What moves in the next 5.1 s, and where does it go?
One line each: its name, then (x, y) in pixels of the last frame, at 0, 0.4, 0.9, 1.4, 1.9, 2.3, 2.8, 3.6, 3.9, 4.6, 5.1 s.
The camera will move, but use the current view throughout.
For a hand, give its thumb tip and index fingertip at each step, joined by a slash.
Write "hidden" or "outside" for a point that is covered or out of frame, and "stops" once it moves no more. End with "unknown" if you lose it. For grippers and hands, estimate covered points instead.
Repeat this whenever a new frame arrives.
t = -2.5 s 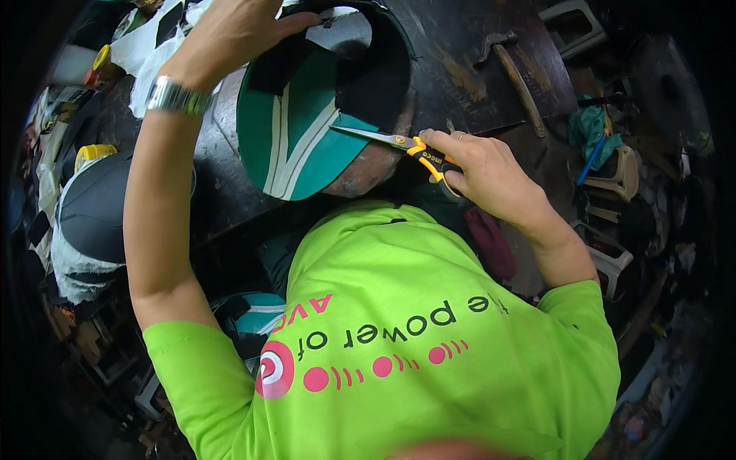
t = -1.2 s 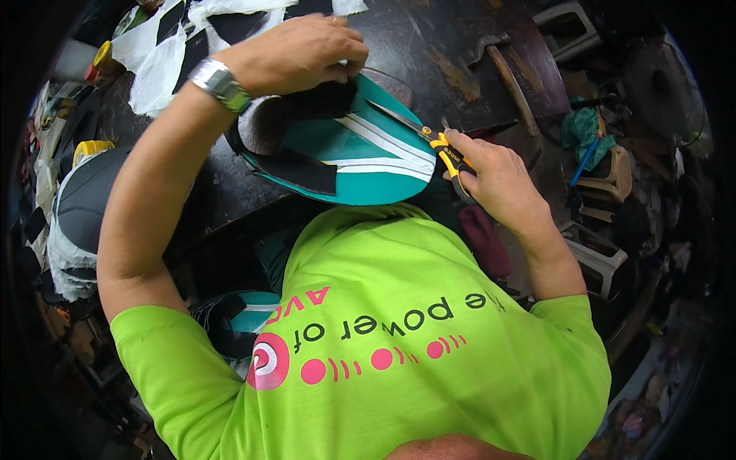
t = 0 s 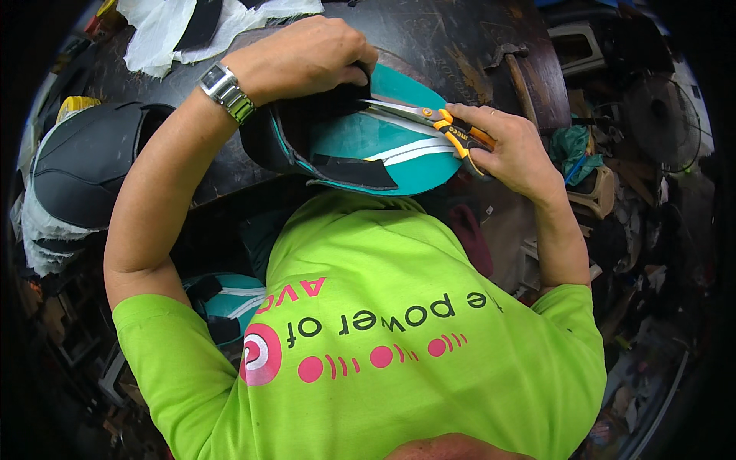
yellow and black scissors: (443, 122) (445, 123) (456, 126) (425, 169) (418, 186) (417, 184) (418, 192) (437, 177) (427, 173) (424, 168) (436, 172)
black shoe upper with teal lining: (357, 129) (359, 133) (365, 106) (368, 94) (363, 91) (358, 89) (358, 91) (360, 91) (361, 91) (362, 93) (356, 85)
left hand: (355, 76)/(358, 67) (359, 79)/(360, 69) (325, 160)/(348, 144) (322, 149)/(335, 120) (318, 153)/(327, 124) (319, 149)/(326, 123) (321, 119)/(320, 106) (320, 141)/(329, 128) (326, 147)/(332, 132) (328, 146)/(334, 131) (319, 144)/(326, 127)
right hand: (468, 145)/(452, 107) (471, 144)/(451, 107) (474, 157)/(467, 117) (433, 201)/(426, 171) (436, 220)/(421, 190) (444, 196)/(416, 182) (440, 209)/(414, 193) (464, 191)/(431, 181) (446, 192)/(426, 178) (442, 196)/(426, 174) (459, 205)/(439, 170)

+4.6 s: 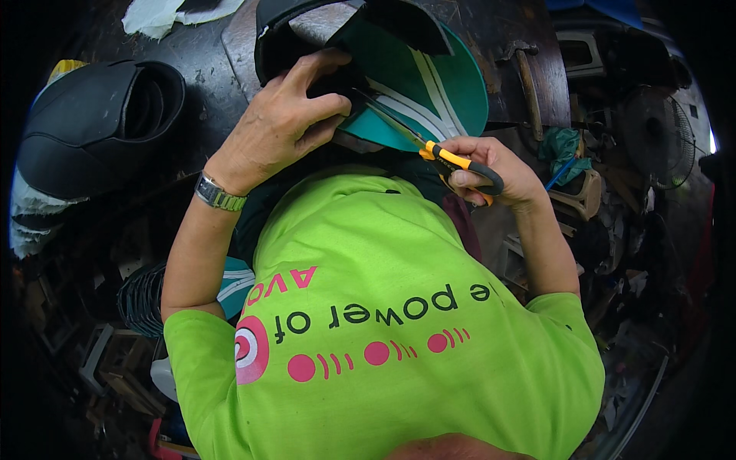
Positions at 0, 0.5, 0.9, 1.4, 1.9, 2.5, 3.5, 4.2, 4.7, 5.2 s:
yellow and black scissors: (432, 151) (443, 155) (478, 6) stops
black shoe upper with teal lining: (377, 67) (373, 58) (392, 59) (381, 30) (381, 30) (381, 30) (345, 51) (347, 52) (327, 65) (349, 55)
black shoe tongue with white fabric: hidden hidden hidden hidden hidden hidden (371, 178) (279, 181) (216, 102) (335, 154)
left hand: (332, 120)/(341, 104) (323, 117)/(334, 99) (349, 98)/(345, 80) outside (296, 6)/outside outside (323, 146)/(336, 124) (238, 138)/(253, 103) (259, 110)/(246, 71) (310, 133)/(315, 104)
right hand: (448, 181)/(430, 158) (464, 191)/(444, 154) (460, 24)/(479, 11) outside outside unknown

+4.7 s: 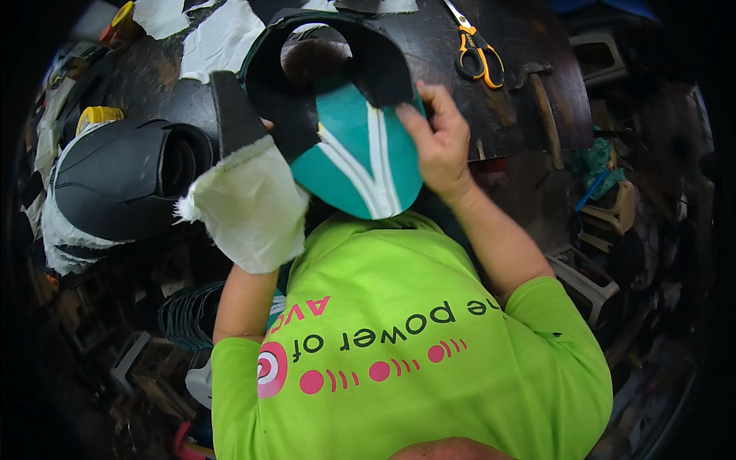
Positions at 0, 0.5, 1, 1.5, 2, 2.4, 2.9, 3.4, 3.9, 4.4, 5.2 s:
black shoe upper with teal lining: (343, 113) (364, 99) (409, 100) (398, 56) (398, 56) (393, 58) (394, 63) (397, 69) (397, 68) (393, 74) (265, 145)
black shoe tongue with white fabric: (244, 155) (356, 201) (335, 167) (395, 151) (405, 133) (394, 99) (391, 101) (408, 103) (414, 102) (399, 104) (292, 264)
left hand: (284, 161)/(268, 125) (331, 182)/(334, 154) (292, 153)/(288, 116) (349, 159)/(339, 132) (357, 160)/(366, 129) (351, 106)/(356, 95) (348, 108)/(351, 97) (380, 123)/(402, 92) (404, 103)/(413, 69) (404, 105)/(419, 69) (276, 141)/(311, 109)
right hand: (401, 110)/(400, 101) (424, 91)/(423, 82) (449, 103)/(489, 52) (433, 154)/(430, 123) (461, 138)/(448, 124) (442, 95)/(429, 82) (438, 97)/(428, 84) (444, 102)/(451, 73) (439, 90)/(439, 83) (441, 85)/(433, 64) (291, 216)/(265, 150)

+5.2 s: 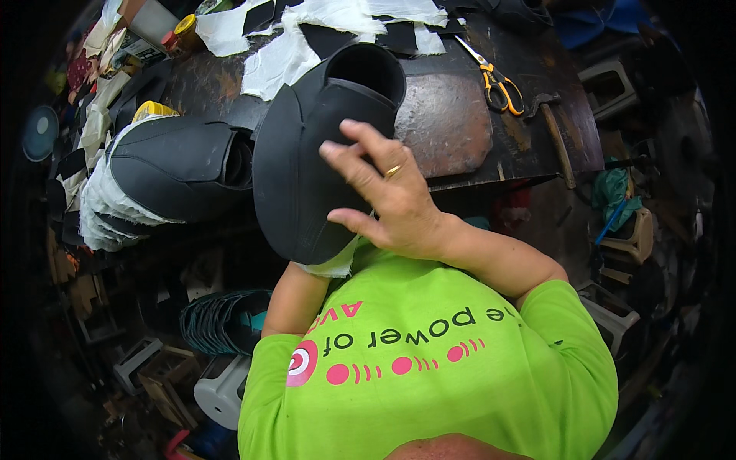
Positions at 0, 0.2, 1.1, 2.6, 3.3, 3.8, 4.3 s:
black shoe upper with teal lining: (320, 155) (331, 157) (413, 124) (419, 115) stops
black shoe tongue with white fabric: (331, 264) (343, 266) (427, 156) (442, 151) (442, 149) (441, 148) (446, 152)
left hand: (329, 154)/(358, 132) (332, 151)/(362, 131) (426, 181)/(432, 138) (447, 170)/(453, 135) (453, 210)/(461, 143) (449, 221)/(469, 151) (463, 173)/(457, 117)
right hand: (338, 216)/(326, 152) (350, 192)/(358, 113) (482, 148)/(462, 134) (464, 180)/(467, 188) (472, 145)/(482, 155) (473, 139)/(484, 147) (474, 138)/(472, 110)

